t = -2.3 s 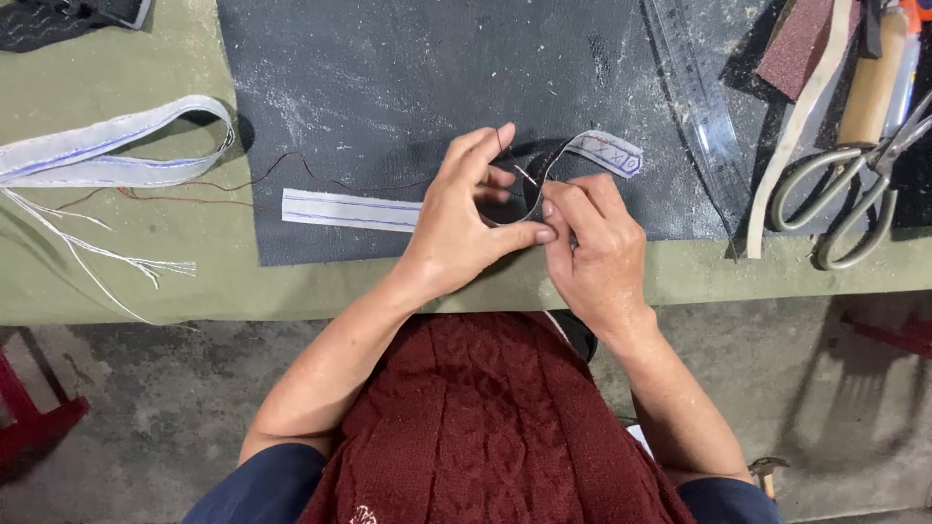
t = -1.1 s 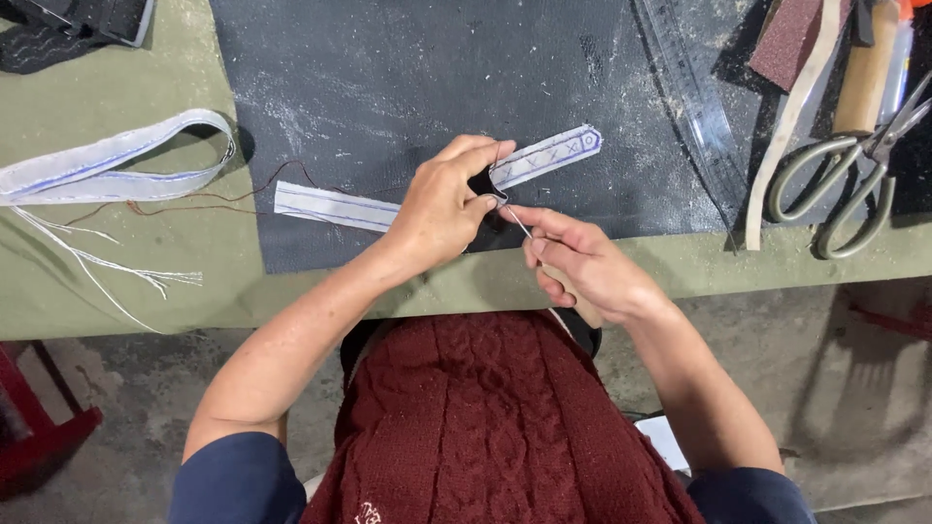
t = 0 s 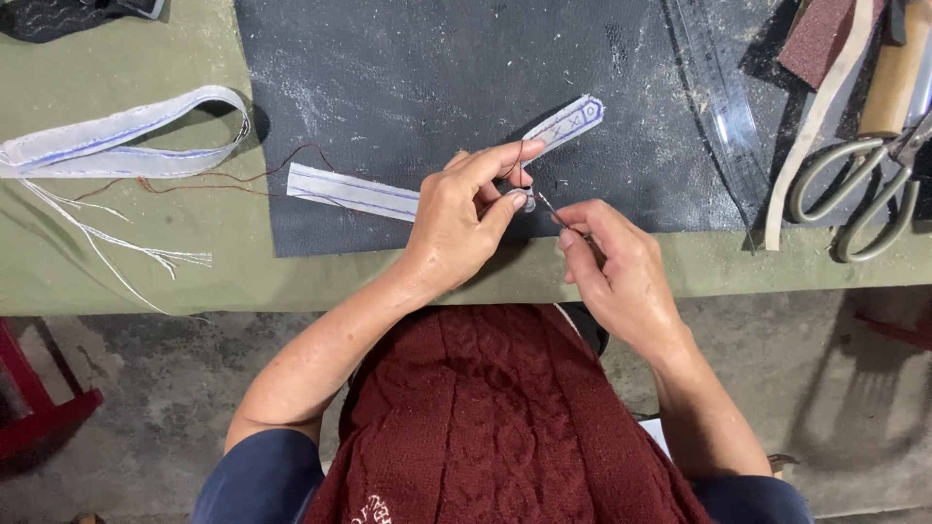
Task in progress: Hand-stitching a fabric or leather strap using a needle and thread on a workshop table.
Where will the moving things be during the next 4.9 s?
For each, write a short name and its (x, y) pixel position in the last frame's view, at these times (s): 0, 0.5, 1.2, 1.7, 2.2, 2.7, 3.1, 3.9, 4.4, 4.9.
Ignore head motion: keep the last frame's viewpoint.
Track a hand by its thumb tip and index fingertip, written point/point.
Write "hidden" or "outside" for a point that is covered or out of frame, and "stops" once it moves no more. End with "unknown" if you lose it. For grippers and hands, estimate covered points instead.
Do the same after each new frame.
white strap with blue markings and pointed tip: (524, 202) (521, 209) (519, 204) (507, 208) (517, 199) (497, 219) (493, 230) (488, 237) (496, 219) (492, 225)
long reddish-brown thread: (313, 146) (318, 149) (323, 148) (325, 145) (327, 143) (327, 145) (327, 147) (333, 156) (342, 163) (346, 164)
left hand: (520, 196)/(537, 146) (516, 199)/(532, 148) (518, 198)/(526, 172) (518, 186)/(515, 155) (518, 184)/(516, 173) (516, 185)/(499, 162) (519, 192)/(498, 160) (513, 199)/(500, 153) (535, 219)/(521, 157) (534, 218)/(524, 152)
right hand: (573, 234)/(554, 221) (559, 225)/(541, 214) (551, 222)/(531, 214) (555, 218)/(537, 210) (555, 217)/(537, 211) (549, 216)/(535, 211) (549, 223)/(535, 218) (550, 228)/(536, 224) stops

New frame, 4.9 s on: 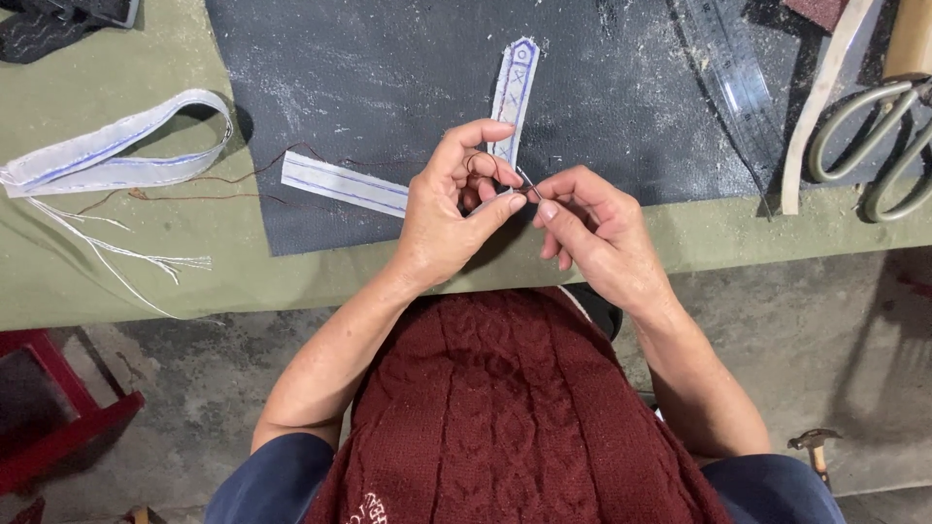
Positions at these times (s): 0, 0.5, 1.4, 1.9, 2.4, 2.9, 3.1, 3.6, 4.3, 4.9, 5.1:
white strap with blue markings and pointed tip: (479, 210) (476, 224) (474, 221) (500, 221) (455, 178) (469, 222) (460, 215) (484, 271) (478, 222) (450, 220) (456, 218)
wooden-handled stitching awl: (556, 215) (549, 217) (553, 216) (660, 234) (894, 355) (554, 189) (561, 188) (592, 202) (571, 197) (580, 211) (596, 217)
long reddish-brown thread: (323, 157) (332, 157) (344, 158) (537, 187) (518, 185) (475, 208) (491, 204) (437, 165) (481, 190) (438, 162) (411, 145)
left hand: (523, 199)/(506, 130) (502, 178)/(479, 116) (495, 169)/(470, 126) (519, 191)/(508, 110) (459, 165)/(453, 81) (483, 199)/(473, 110) (442, 165)/(465, 122) (506, 234)/(538, 176) (507, 203)/(496, 155) (442, 148)/(429, 124) (413, 129)/(392, 118)
right hand: (546, 206)/(532, 205) (535, 204)/(516, 204) (536, 209)/(520, 203) (684, 191)/(684, 170) (858, 343)/outside (500, 205)/(515, 202) (513, 200)/(513, 202) (529, 213)/(519, 183) (513, 191)/(517, 163) (512, 207)/(504, 201) (531, 215)/(521, 220)

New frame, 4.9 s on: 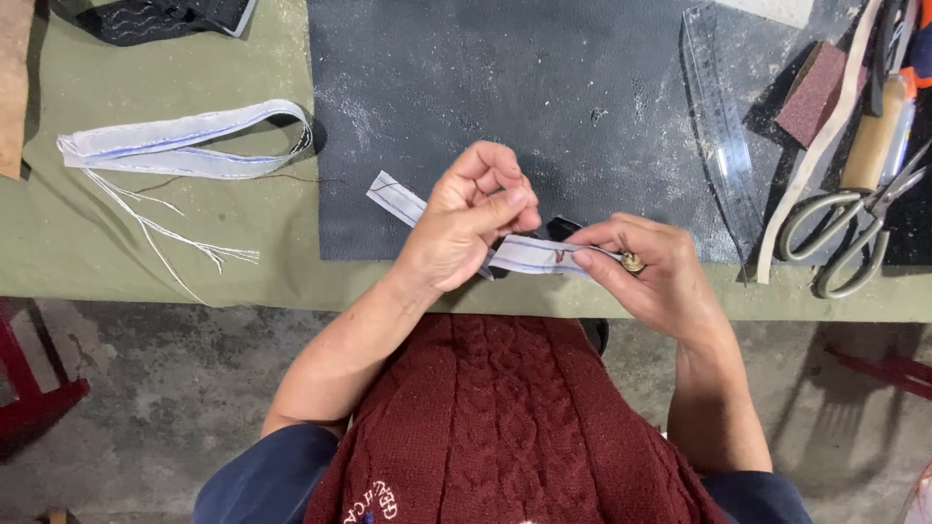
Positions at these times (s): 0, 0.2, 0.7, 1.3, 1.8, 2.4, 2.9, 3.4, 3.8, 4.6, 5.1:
white strap with blue markings and pointed tip: (517, 253) (522, 253) (541, 224) (550, 195) (535, 205) (548, 212) (508, 190) (472, 207) (467, 209) (460, 205) (449, 204)
wooden-handled stitching awl: (631, 262) (642, 269) (652, 256) (649, 261) (665, 244) (671, 217) (694, 200) (672, 202) (692, 350) hidden hidden
long reddish-brown thread: (532, 208) (509, 191) (527, 220) (526, 146) (377, 193) (410, 191) (414, 169) (358, 200) (268, 186) stops
left hand: (524, 195)/(516, 174) (502, 176)/(487, 165) (524, 219)/(514, 195) (556, 237)/(566, 230) (345, 188)/(353, 152) (541, 199)/(536, 212) (419, 179)/(416, 167) (352, 211)/(343, 171) (481, 214)/(485, 212) (507, 208)/(518, 202) (506, 188)/(526, 181)
right hand: (572, 250)/(567, 245) (587, 259)/(579, 262) (599, 231)/(596, 234) (594, 246)/(590, 250) (604, 235)/(597, 234) (613, 223)/(607, 214) (644, 199)/(648, 207) (632, 203)/(633, 193) (680, 263)/(693, 278) (738, 411)/(732, 400) outside/(700, 497)

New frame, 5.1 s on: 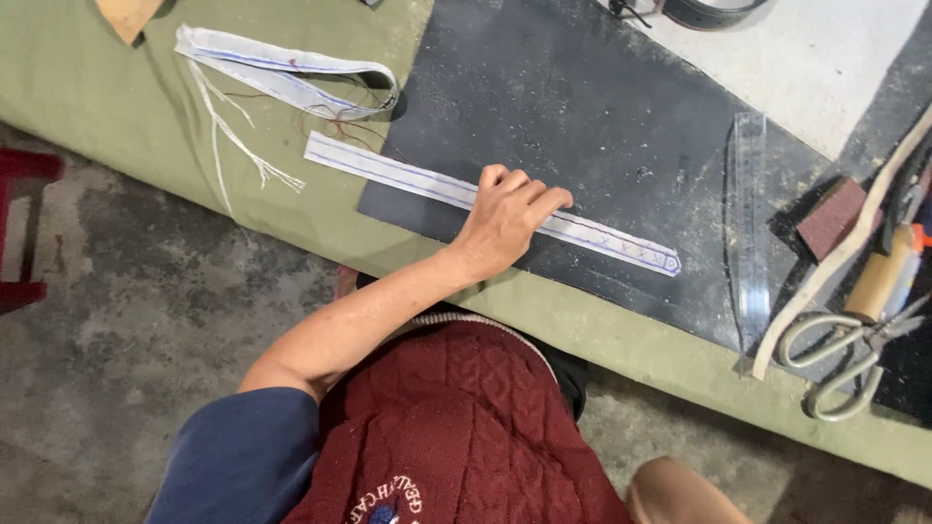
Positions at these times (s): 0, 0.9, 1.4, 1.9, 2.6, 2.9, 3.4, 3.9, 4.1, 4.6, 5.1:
white strap with blue markings and pointed tip: (488, 201) (483, 207) (487, 204) (517, 209) (527, 188) stops
wooden-handled stitching awl: hidden (636, 269) (635, 282) (598, 245) (583, 229) (575, 236) (581, 232) stops
left hand: (543, 203)/(564, 202) (324, 350)/(323, 309) (519, 230)/(534, 203) (531, 209)/(530, 205) (542, 198)/(555, 181) (545, 200)/(557, 179) (543, 208)/(555, 170) (542, 210)/(555, 170) (543, 211)/(554, 171) (539, 204)/(551, 168) (540, 203)/(549, 177)
right hand: outside (605, 262)/(620, 242) (630, 293)/(629, 265) (584, 244)/(576, 213) (581, 232)/(568, 211) (576, 241)/(562, 224) (577, 230)/(564, 212) (575, 231)/(564, 215) (575, 231)/(562, 216) (575, 224)/(564, 215) (576, 221)/(563, 217)

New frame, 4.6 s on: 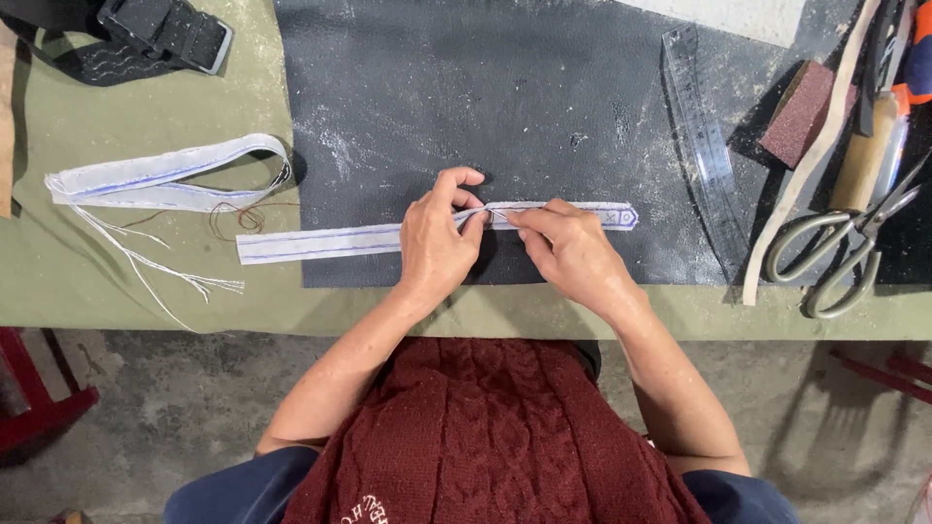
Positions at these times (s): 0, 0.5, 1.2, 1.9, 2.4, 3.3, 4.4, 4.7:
white strap with blue markings and pointed tip: (462, 218) (462, 219) (475, 228) (476, 244) (482, 244) (496, 273) (513, 261) (519, 279)
wooden-handled stitching awl: (527, 233) (529, 232) (526, 228) (554, 255) (553, 266) (560, 278) (560, 287) (565, 295)
long reddish-brown thread: (245, 218) (245, 218) (245, 218) (245, 218) (245, 218) (250, 218) (298, 208) (318, 209)
left hand: (482, 219)/(479, 183) (481, 219)/(479, 195) (483, 222)/(492, 229) (509, 241)/(492, 238) (513, 238)/(503, 218) (526, 260)/(537, 263) (542, 274)/(549, 214) (530, 288)/(549, 203)
right hand: (523, 230)/(509, 223) (523, 226)/(509, 224) (524, 228)/(504, 227) (541, 247)/(529, 233) (539, 257)/(527, 242) (551, 264)/(537, 262) (557, 274)/(540, 275) (553, 277)/(538, 281)

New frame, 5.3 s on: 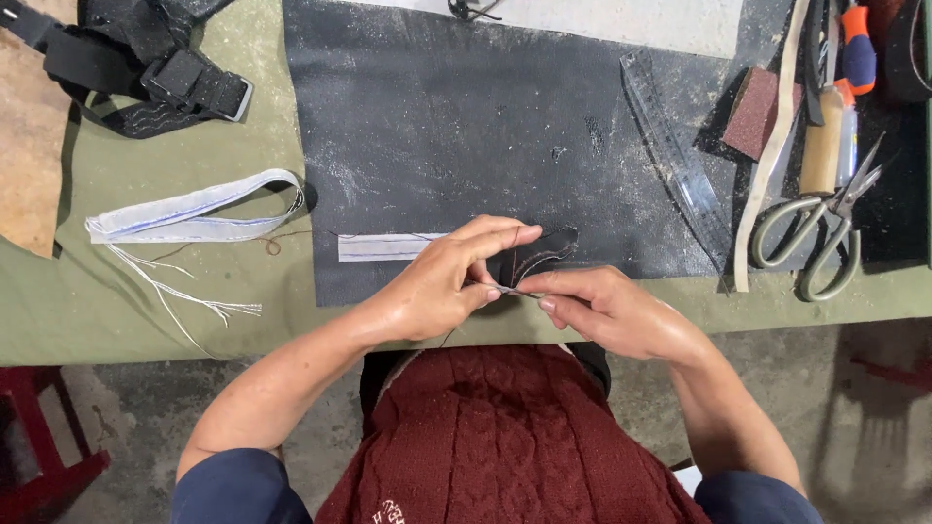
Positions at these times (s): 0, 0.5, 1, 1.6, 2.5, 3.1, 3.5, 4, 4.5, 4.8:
white strap with blue markings and pointed tip: (502, 290) (501, 266) (495, 260) (492, 251) (499, 254) (495, 254) (495, 254) (497, 249) (499, 246) (478, 228)
wooden-handled stitching awl: (553, 300) (559, 299) (566, 293) (579, 290) (574, 288) (572, 288) (572, 286) (573, 284) (586, 271) (682, 302)
long reddish-brown thread: (335, 233) (336, 232) (343, 228) (350, 219) (355, 215) (355, 215) (356, 214) (359, 212) (360, 212) (481, 226)
left hand: (493, 291)/(538, 235) (499, 255)/(523, 221) (511, 266)/(530, 237) (521, 255)/(534, 221) (521, 257)/(546, 228) (521, 257)/(543, 226) (522, 257)/(543, 223) (520, 254)/(540, 216) (521, 251)/(543, 209) (489, 231)/(504, 164)
right hand: (551, 298)/(514, 290) (546, 287)/(518, 264) (556, 290)/(537, 272) (569, 290)/(554, 275) (562, 278)/(542, 272) (559, 278)/(539, 271) (560, 279)/(538, 270) (560, 276)/(540, 267) (572, 265)/(557, 253) (676, 260)/(667, 243)

